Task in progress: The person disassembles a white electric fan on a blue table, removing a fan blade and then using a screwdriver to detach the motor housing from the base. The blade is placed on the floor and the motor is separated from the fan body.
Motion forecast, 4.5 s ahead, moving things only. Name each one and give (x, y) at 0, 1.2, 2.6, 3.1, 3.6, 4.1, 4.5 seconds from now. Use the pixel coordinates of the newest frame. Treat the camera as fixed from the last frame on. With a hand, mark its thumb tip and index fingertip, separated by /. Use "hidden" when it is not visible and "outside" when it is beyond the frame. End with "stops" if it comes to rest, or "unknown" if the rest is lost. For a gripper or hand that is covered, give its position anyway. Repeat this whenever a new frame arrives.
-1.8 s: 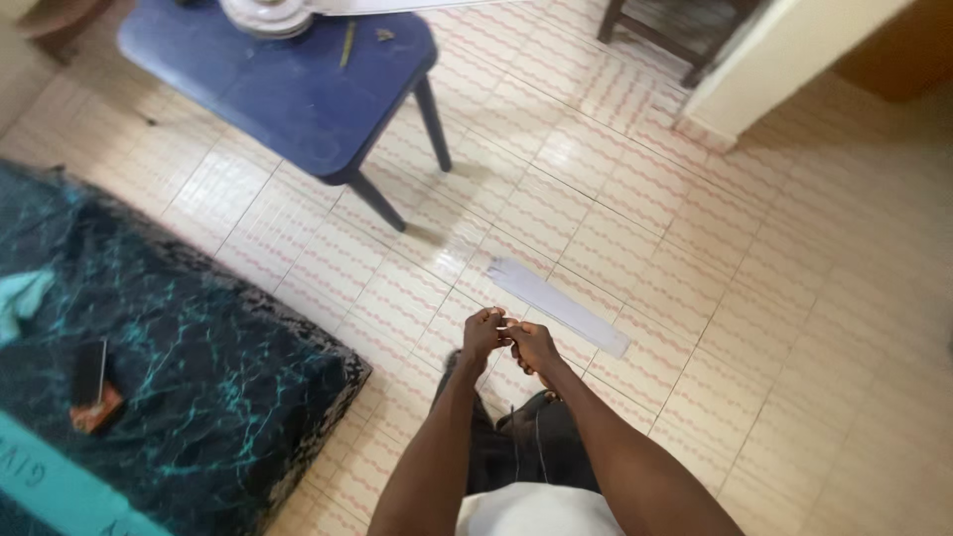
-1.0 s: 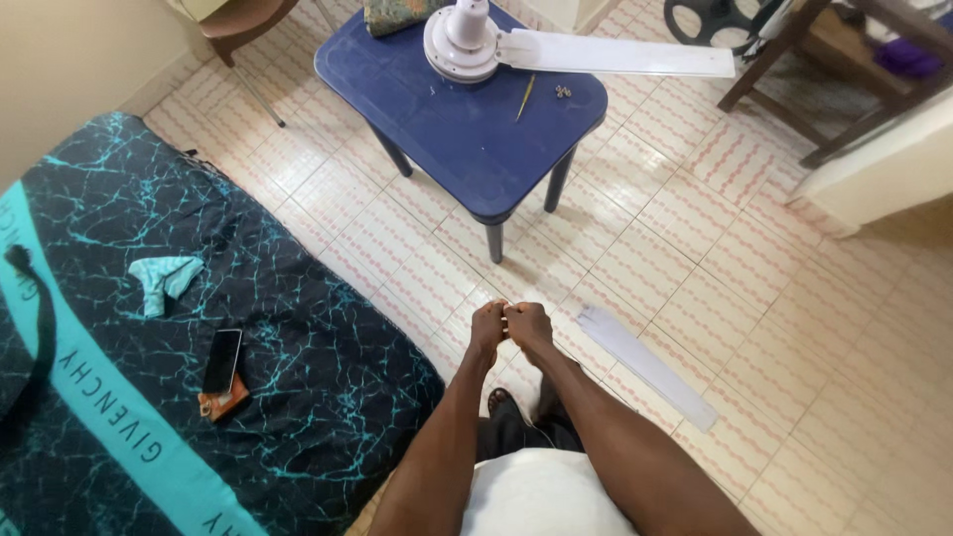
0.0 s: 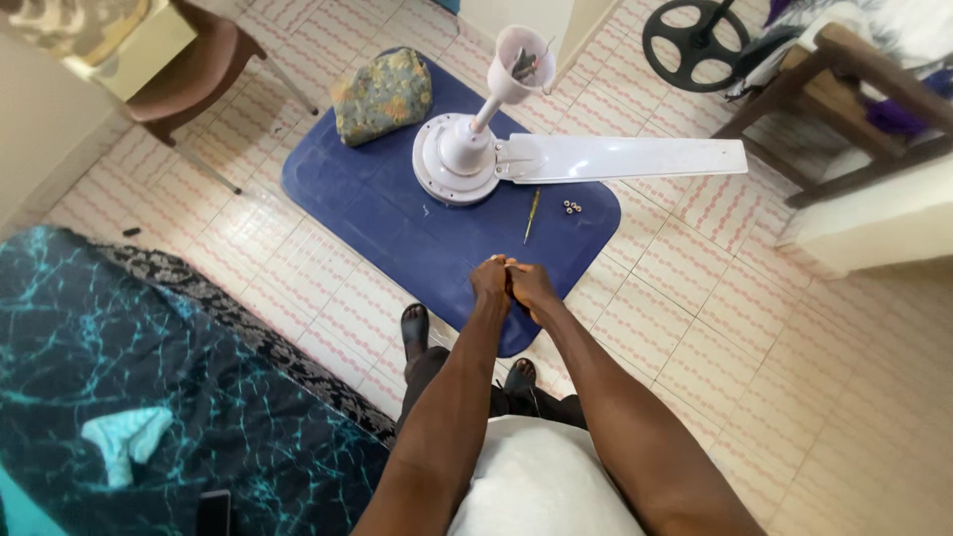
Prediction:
white ceiling fan with one blade: (459, 156) (459, 156) (459, 156) (486, 139) (489, 144) (488, 129) (488, 122)
black-handled screwdriver: hidden (501, 248) (529, 258) (525, 232) (520, 232) (522, 229) (543, 228)
left hand: (499, 257)/(512, 256) (517, 231)/(523, 231) (504, 165)/(493, 158) (535, 105)/(538, 93) (520, 119)/(523, 114) (508, 105)/(500, 92) (509, 95)/(509, 87)
right hand: (507, 266)/(501, 279) (512, 228)/(504, 240) (540, 244)/(522, 253) (517, 225)/(507, 241) (512, 221)/(503, 235) (511, 217)/(511, 225) (534, 216)/(537, 215)

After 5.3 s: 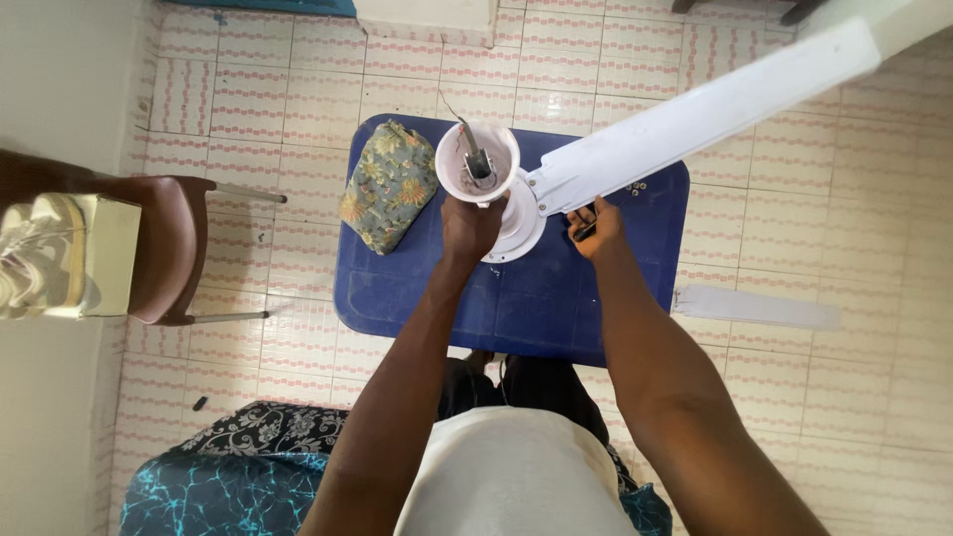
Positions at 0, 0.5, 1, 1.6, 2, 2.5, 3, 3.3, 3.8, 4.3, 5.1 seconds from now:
black-handled screwdriver: (587, 231) (586, 282) (614, 264) (602, 292) (594, 306) (549, 291) (522, 270) (520, 267) (517, 271) (510, 276) hidden
left hand: (505, 191)/(494, 176) (505, 193)/(497, 188) (511, 195)/(506, 187) (508, 224)/(481, 211) (500, 252)/(502, 263) (508, 257)/(511, 272) (508, 264)/(509, 267) (507, 262)/(509, 266) (505, 260)/(506, 268) stops
right hand: (599, 196)/(582, 197) (586, 260)/(571, 259) (611, 270)/(624, 249) (595, 299)/(597, 295) (580, 311)/(580, 313) (541, 297)/(551, 291) (516, 278)/(513, 262) (516, 277)/(511, 261) (516, 255)/(511, 253) (524, 234)/(520, 231) (513, 240)/(509, 239)

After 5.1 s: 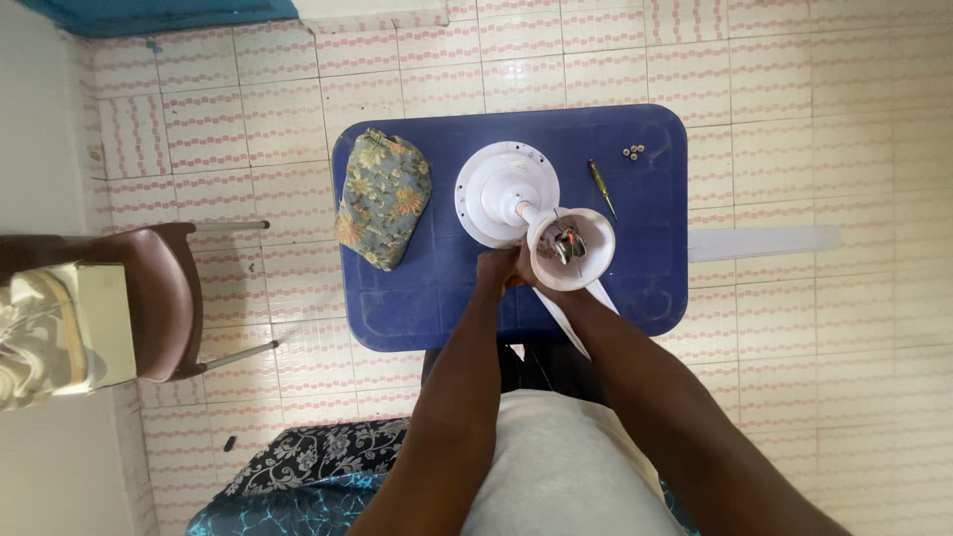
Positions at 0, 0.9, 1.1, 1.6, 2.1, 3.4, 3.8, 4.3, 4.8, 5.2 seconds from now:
black-handled screwdriver: hidden hidden hidden hidden hidden (527, 242) (531, 238) (533, 256) (535, 270) hidden
right hand: (529, 227)/(524, 227) (531, 232)/(534, 229) (527, 236)/(533, 231) (528, 239)/(535, 234) (523, 244)/(534, 239) (532, 239)/(540, 229) (532, 235)/(540, 222) (531, 249)/(539, 237) (529, 272)/(528, 272) (539, 263)/(541, 261)

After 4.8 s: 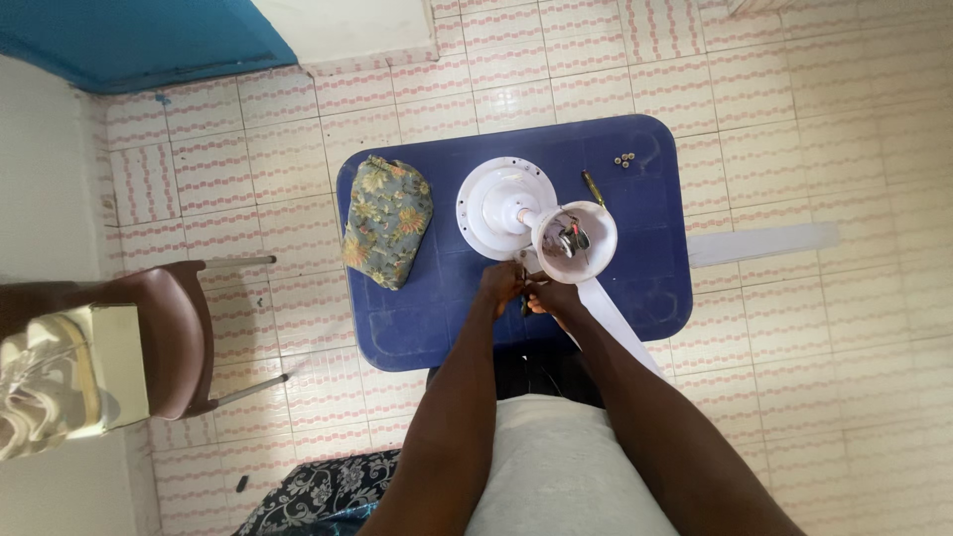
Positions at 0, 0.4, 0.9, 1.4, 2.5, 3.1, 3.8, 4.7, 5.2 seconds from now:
black-handled screwdriver: (533, 283) hidden hidden hidden hidden hidden (533, 252) (537, 233) (525, 228)
left hand: (525, 271)/(526, 273) (517, 262)/(520, 274) (515, 262)/(518, 272) (517, 270)/(500, 259) (519, 272)/(514, 259) (524, 271)/(521, 255) (522, 268)/(532, 277) (529, 267)/(539, 277) (521, 264)/(530, 272)
right hand: (527, 285)/(527, 285) (536, 275)/(538, 273) (552, 267)/(555, 262) (548, 270)/(553, 266) (534, 269)/(544, 256) (531, 261)/(535, 258) (530, 258)/(536, 252) (531, 239)/(540, 224) (523, 234)/(527, 214)

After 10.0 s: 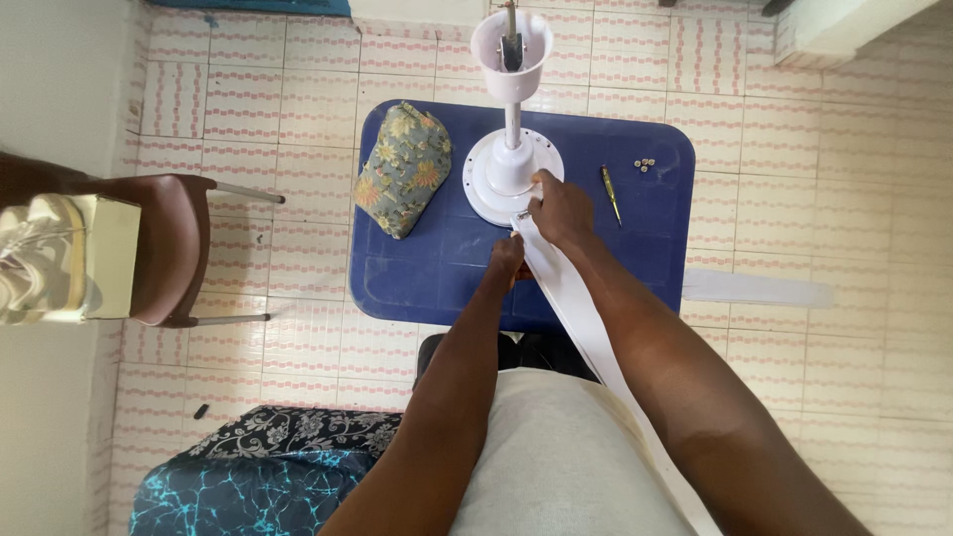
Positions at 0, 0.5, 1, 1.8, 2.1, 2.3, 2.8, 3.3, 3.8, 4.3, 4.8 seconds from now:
black-handled screwdriver: (533, 205) (539, 206) (563, 225) (594, 250) (593, 253) (595, 248) (596, 249) (599, 249) (595, 247) (603, 244) (611, 236)
small metal screw: (520, 217) (520, 217) (520, 217) hidden hidden hidden hidden hidden hidden (655, 163) (659, 146)
left hand: (520, 234)/(530, 245) (520, 233)/(531, 246) (520, 235)/(531, 246) (523, 216)/(524, 215) (524, 223)/(519, 222) (518, 217)/(521, 216) (518, 216)/(522, 216) (535, 211)/(525, 215) (582, 210)/(581, 197) (648, 170)/(636, 159) (650, 162)/(650, 131)
right hand: (531, 204)/(534, 181) (535, 212)/(534, 195) (595, 242)/(588, 237) (577, 247)/(582, 261) (578, 249)/(584, 264) (579, 246)/(584, 260) (578, 247)/(582, 261) (580, 247)/(583, 262) (579, 245)/(586, 258) (590, 240)/(593, 247) (596, 236)/(597, 243)

